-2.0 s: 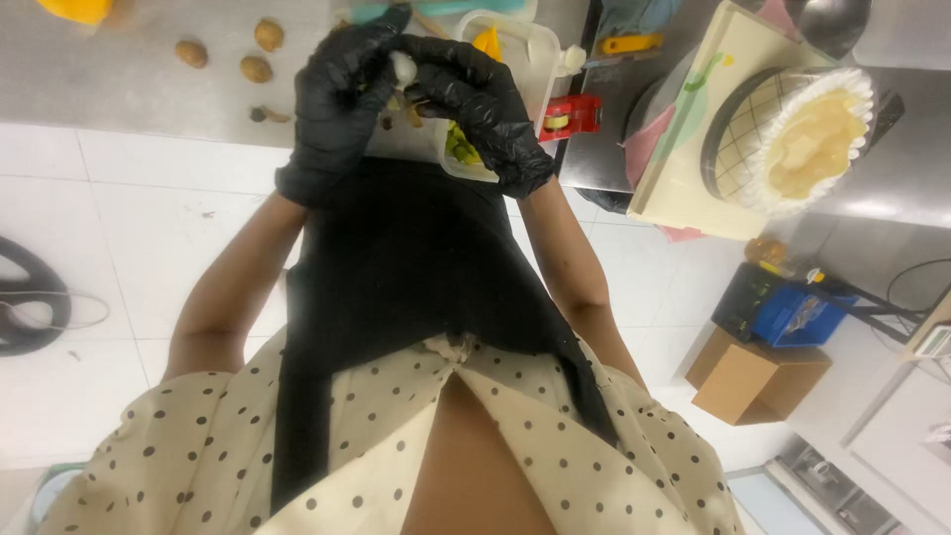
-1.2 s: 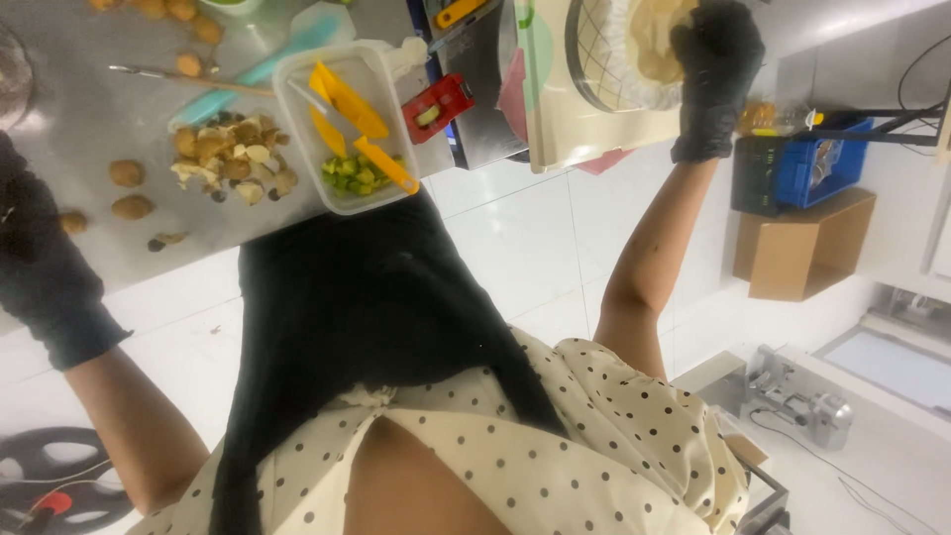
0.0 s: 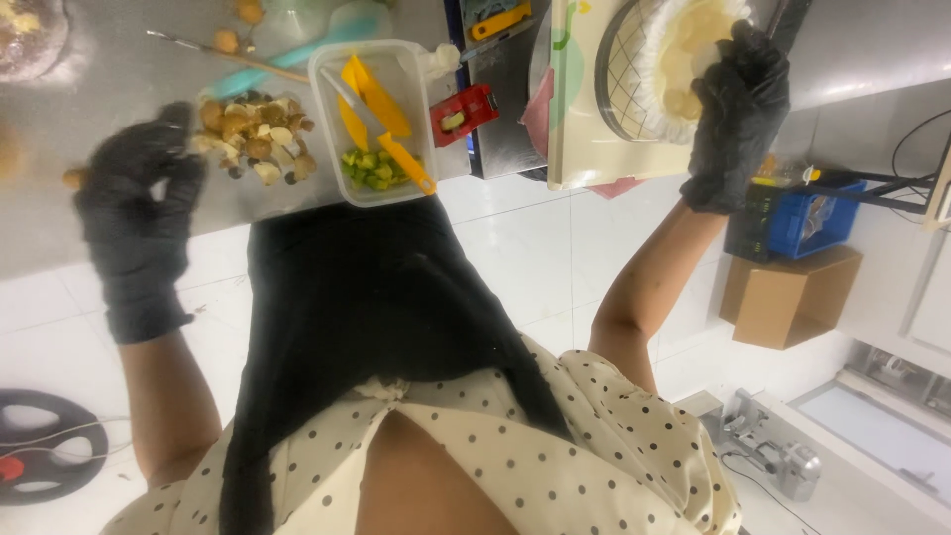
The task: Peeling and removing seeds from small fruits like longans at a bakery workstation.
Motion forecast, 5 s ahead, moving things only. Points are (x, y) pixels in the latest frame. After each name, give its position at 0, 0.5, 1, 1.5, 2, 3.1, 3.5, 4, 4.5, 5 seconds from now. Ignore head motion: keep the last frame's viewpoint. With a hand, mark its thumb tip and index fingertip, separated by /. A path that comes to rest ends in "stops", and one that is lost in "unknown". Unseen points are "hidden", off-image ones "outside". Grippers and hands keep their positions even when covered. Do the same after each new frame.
peeled white longan: hidden (359, 180) (321, 159) (300, 176) (295, 176) (197, 161) (322, 174) hidden hidden hidden
left hand: (199, 157)/(183, 139) (342, 202)/(335, 171) (312, 182)/(288, 124) (299, 183)/(269, 131) (302, 181)/(265, 117) (215, 175)/(183, 146) (307, 189)/(313, 158) (321, 162)/(310, 111) (228, 120)/(190, 86) (62, 162)/(29, 132)
right hand: (716, 75)/(743, 33) (392, 176)/(382, 147) (366, 163)/(367, 122) (339, 169)/(341, 143) (327, 191)/(307, 141) (308, 154)/(285, 105) (349, 178)/(337, 128) (690, 76)/(702, 79) (690, 54)/(706, 35) (648, 45)/(656, 13)

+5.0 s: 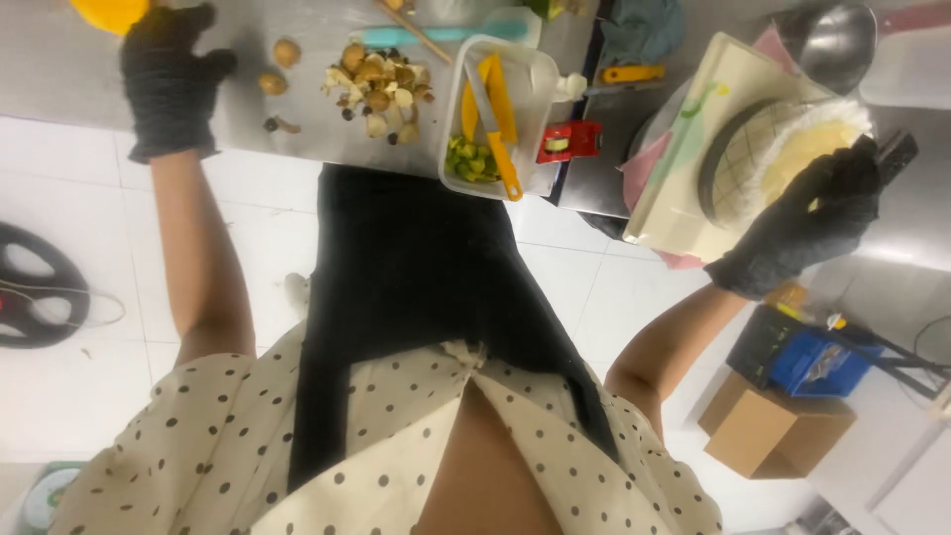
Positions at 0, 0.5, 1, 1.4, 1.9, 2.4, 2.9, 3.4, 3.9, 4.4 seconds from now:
longan fruit: (285, 53) (328, 44) hidden hidden hidden hidden hidden hidden hidden hidden
longan fruit: (272, 83) (271, 87) (271, 92) (299, 72) (371, 93) (371, 96) (363, 93) (376, 91) (367, 79) (373, 81)
left hand: (218, 63)/(205, 28) (329, 62)/(325, 23) (292, 87)/(275, 32) (303, 84)/(296, 53) (373, 109)/(368, 64) (364, 108)/(363, 73) (374, 105)/(376, 74) (364, 90)/(376, 62) (362, 86)/(366, 55) (364, 84)/(377, 48)
right hand: (780, 142)/(801, 117) (439, 125)/(440, 88) (388, 99)/(384, 68) (377, 108)/(369, 64) (397, 117)/(389, 83) (439, 79)/(422, 69) (404, 113)/(403, 95) (401, 89)/(406, 67) (385, 107)/(379, 74) (394, 101)/(386, 69)

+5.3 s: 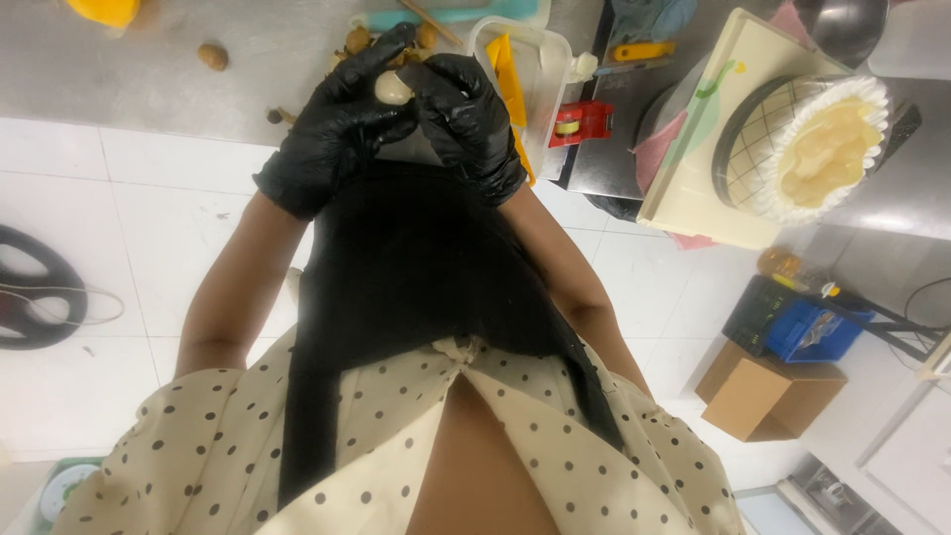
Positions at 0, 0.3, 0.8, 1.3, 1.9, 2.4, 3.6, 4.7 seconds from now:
longan fruit: (392, 88) (387, 76) (371, 50) (523, 88) hidden hidden hidden hidden
longan fruit: (212, 56) (212, 56) (212, 56) (212, 56) (212, 56) (212, 56) (407, 103) (422, 92)
left hand: (396, 104)/(398, 34) (392, 93)/(398, 38) (374, 67)/(366, 13) (460, 122)/(463, 52) (204, 107)/(156, 54) (204, 96)/(168, 49) (415, 126)/(415, 87) (431, 94)/(432, 67)
right hand: (422, 99)/(405, 73) (422, 98)/(416, 70) (427, 76)/(431, 46) (520, 104)/(541, 66) (810, 177)/(833, 154) (821, 166)/(823, 159) (434, 129)/(435, 102) (489, 87)/(464, 86)

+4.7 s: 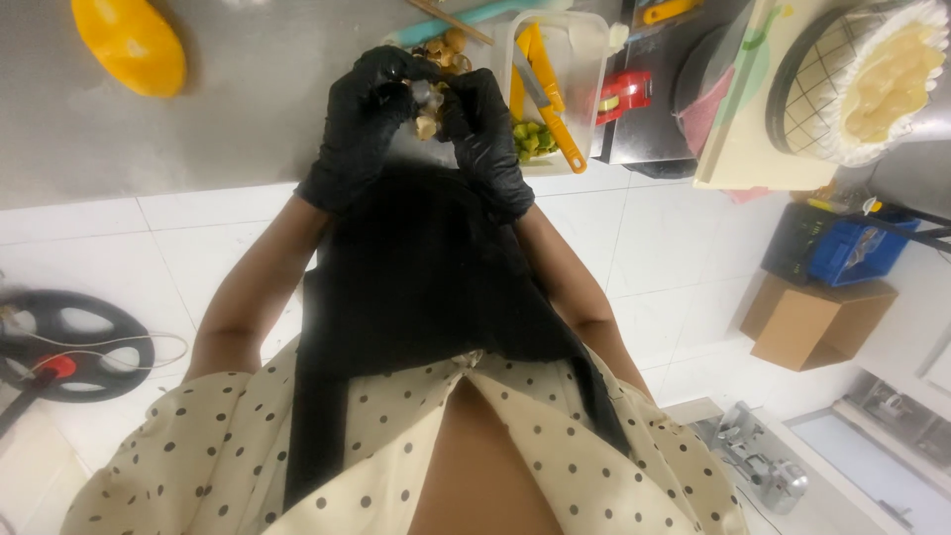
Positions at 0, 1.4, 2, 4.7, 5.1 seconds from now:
thin wooden-handled pitting tool: (399, 9) (399, 9) (399, 9) (457, 71) (458, 68)
left hand: (426, 100)/(424, 73) (450, 91)/(480, 63) (467, 78)/(495, 42) outside (337, 44)/(344, 25)
right hand: (487, 79)/(462, 81) (906, 122)/(932, 113) (888, 94)/(911, 83) (471, 97)/(467, 66) (474, 102)/(474, 66)

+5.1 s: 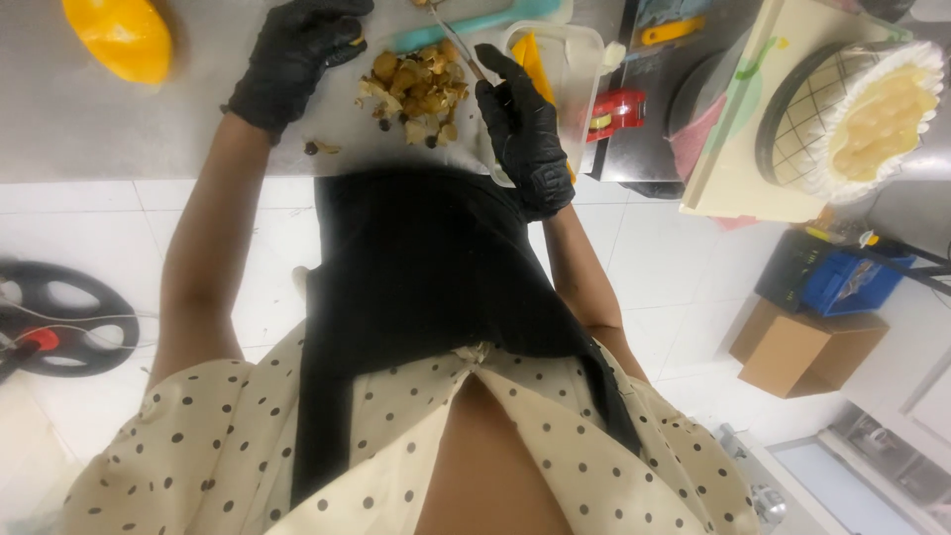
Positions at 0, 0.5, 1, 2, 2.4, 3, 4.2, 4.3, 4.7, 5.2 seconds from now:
brown longan fruit: (357, 39) (375, 73) (413, 108) (419, 106) (428, 113) (419, 114) (453, 119) (453, 113) (445, 110) (447, 127)
brown longan fruit: hidden (339, 75) (380, 117) (386, 114) (393, 115) (387, 119) (420, 112) (423, 112) hidden hidden
thin wooden-handled pitting tool: (470, 59) (421, 101) (441, 130) (460, 124) (453, 133) (438, 132) (466, 130) (473, 121) (462, 121) (469, 131)
left hand: (349, 25)/(357, 7) (390, 102)/(381, 46) (425, 130)/(425, 77) (420, 128)/(430, 66) (429, 132)/(439, 85) (434, 131)/(433, 82) (442, 123)/(454, 99) (454, 127)/(477, 78) (445, 113)/(464, 94) (451, 139)/(466, 109)
right hand: (483, 94)/(485, 58) (454, 129)/(436, 98) (470, 160)/(476, 144) (469, 153)/(465, 99) (473, 158)/(461, 135) (451, 147)/(432, 152) (471, 159)/(466, 142) (472, 156)/(461, 138) (480, 171)/(466, 126) (473, 146)/(470, 131)

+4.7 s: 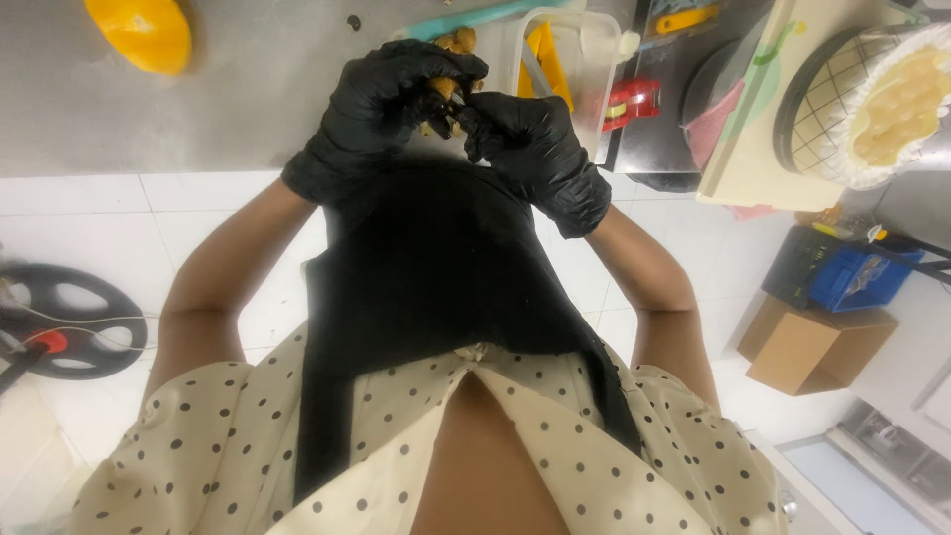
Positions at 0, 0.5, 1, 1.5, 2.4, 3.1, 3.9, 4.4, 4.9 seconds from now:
brown longan fruit: (443, 89) (446, 108) (444, 90) (430, 74) (417, 82) (357, 38) (363, 55) stops
brown longan fruit: hidden hidden hidden (391, 72) hidden (312, 29) (439, 112) (436, 116) (393, 48)
thin wooden-handled pitting tool: (461, 101) (468, 114) (591, 105) (537, 102) (457, 98) (479, 95) (467, 137) (455, 123) (487, 102)
left hand: (443, 93)/(461, 72) (450, 122)/(465, 88) (444, 90)/(455, 63) (436, 87)/(435, 44) (409, 83)/(418, 64) (333, 35)/(331, 21) (443, 136)/(450, 79) (431, 139)/(449, 79) (413, 72)/(385, 18)
right hand: (480, 155)/(465, 108) (473, 130)/(470, 114) (483, 100)/(466, 89) (482, 114)/(464, 83) (466, 117)/(462, 87) (485, 118)/(477, 81) (489, 170)/(478, 137) (462, 156)/(464, 146) (478, 127)/(485, 90)

